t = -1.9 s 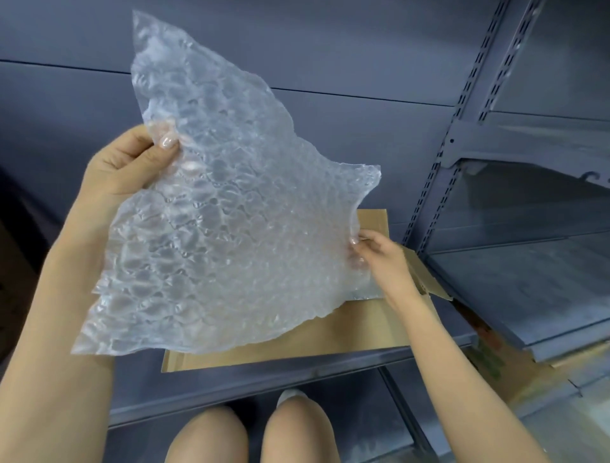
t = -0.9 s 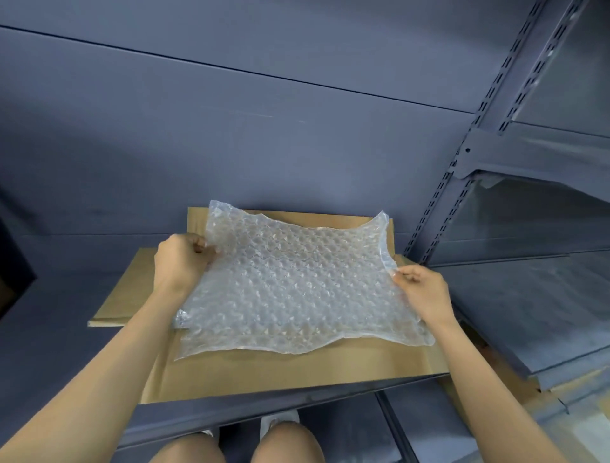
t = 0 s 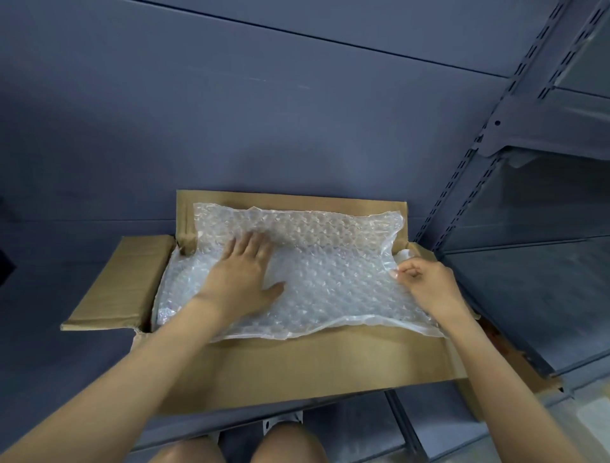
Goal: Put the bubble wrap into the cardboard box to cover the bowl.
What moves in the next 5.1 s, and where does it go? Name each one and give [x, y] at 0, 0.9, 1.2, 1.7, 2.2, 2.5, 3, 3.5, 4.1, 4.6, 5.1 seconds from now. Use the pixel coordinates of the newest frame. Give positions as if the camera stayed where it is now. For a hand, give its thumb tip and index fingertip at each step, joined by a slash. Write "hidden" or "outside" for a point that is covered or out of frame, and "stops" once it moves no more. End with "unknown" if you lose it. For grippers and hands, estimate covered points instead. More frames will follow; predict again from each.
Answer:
clear bubble wrap sheet: [305, 272] [286, 280] [285, 282] [282, 284] [280, 289] [279, 290] [275, 295] [276, 296] [278, 296] [296, 297] [304, 295]
left hand: [288, 278]/[272, 231] [295, 300]/[267, 257] [271, 280]/[261, 239] [278, 308]/[256, 244] [279, 282]/[251, 241] [270, 283]/[244, 242] [268, 282]/[246, 245] [268, 285]/[244, 254] [270, 282]/[245, 258] [310, 264]/[315, 243] [322, 278]/[323, 236]
right hand: [392, 271]/[392, 271] [285, 262]/[278, 232] [275, 304]/[276, 251] [277, 276]/[278, 237] [275, 275]/[277, 241] [268, 277]/[274, 241] [260, 268]/[268, 245] [258, 273]/[270, 247] [261, 268]/[272, 251] [327, 271]/[330, 243] [339, 257]/[334, 239]

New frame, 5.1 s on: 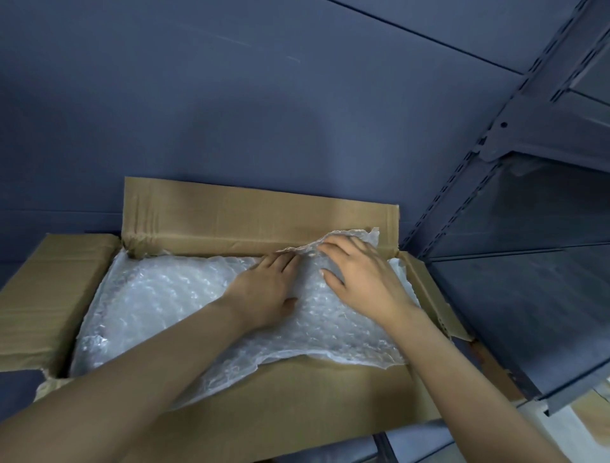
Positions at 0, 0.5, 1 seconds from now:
left hand: [303, 291]/[306, 242] [309, 300]/[307, 253] [318, 294]/[309, 255]
right hand: [324, 268]/[318, 246] [319, 273]/[317, 255] [332, 272]/[340, 254]

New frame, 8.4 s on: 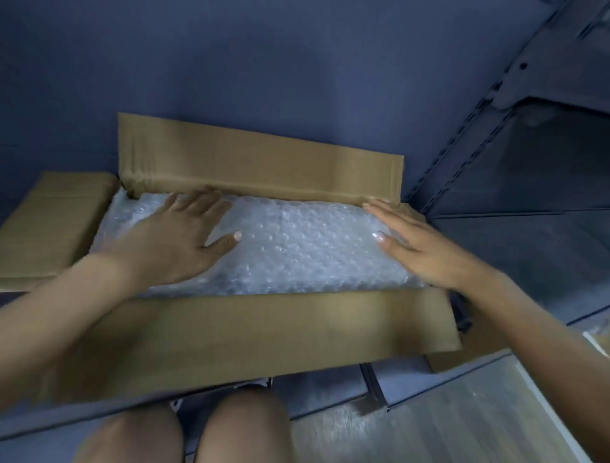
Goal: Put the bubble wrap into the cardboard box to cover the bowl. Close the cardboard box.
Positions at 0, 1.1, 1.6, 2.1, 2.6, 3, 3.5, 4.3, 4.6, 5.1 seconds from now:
clear bubble wrap sheet: [274, 246] [254, 267] [287, 277] [287, 277] [287, 277] [287, 277] [287, 277] [287, 277] [287, 277] hidden
brown cardboard box: [257, 275] [257, 275] [280, 288] [286, 298] [276, 291] [282, 300] [283, 274] [270, 254] [273, 261] [272, 270]
left hand: [239, 236]/[233, 193] [156, 217]/[142, 189] [31, 254]/outside [122, 291]/[104, 250] [113, 414]/[123, 281] [79, 309]/[107, 264] [149, 260]/[96, 208] [200, 293]/[120, 254] [200, 291]/[119, 261] [207, 294]/[120, 234]
right hand: [372, 234]/[361, 204] [352, 227]/[363, 202] [432, 257]/[462, 260] [432, 262]/[458, 230] [406, 365]/[413, 269] [446, 291]/[430, 263] [421, 263]/[444, 230] [297, 135]/[310, 145] [310, 165]/[323, 154] [306, 309]/[321, 207]

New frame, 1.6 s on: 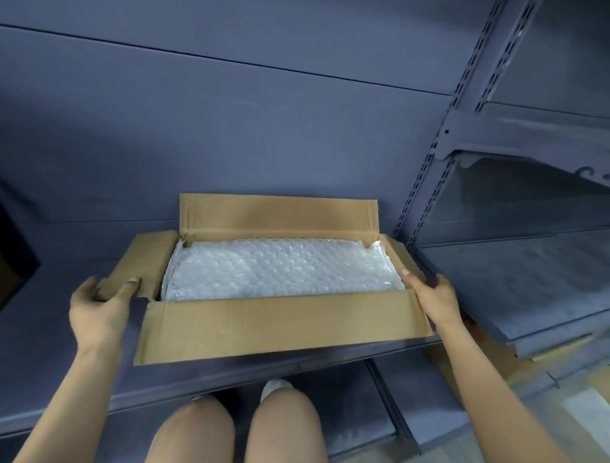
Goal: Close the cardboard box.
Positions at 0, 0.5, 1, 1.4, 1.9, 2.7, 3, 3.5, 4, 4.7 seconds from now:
brown cardboard box: [284, 284] [284, 278] [279, 279] [280, 274] [284, 271] [278, 268] [279, 267] [278, 271] stops
left hand: [135, 277]/[96, 274] [190, 289]/[183, 264] [184, 368]/[188, 289] [175, 289]/[183, 274] [203, 274]/[172, 247] [234, 298]/[179, 282] [234, 297]/[179, 287] [238, 297]/[183, 265] [269, 300]/[241, 236] [269, 298]/[241, 240]
right hand: [402, 268]/[434, 272] [396, 268]/[413, 244] [388, 349]/[384, 275] [403, 283]/[395, 269] [390, 271]/[406, 246] [294, 194]/[306, 200] [301, 210]/[312, 204] [307, 308]/[313, 239] [303, 302]/[311, 239] [305, 299]/[310, 244]

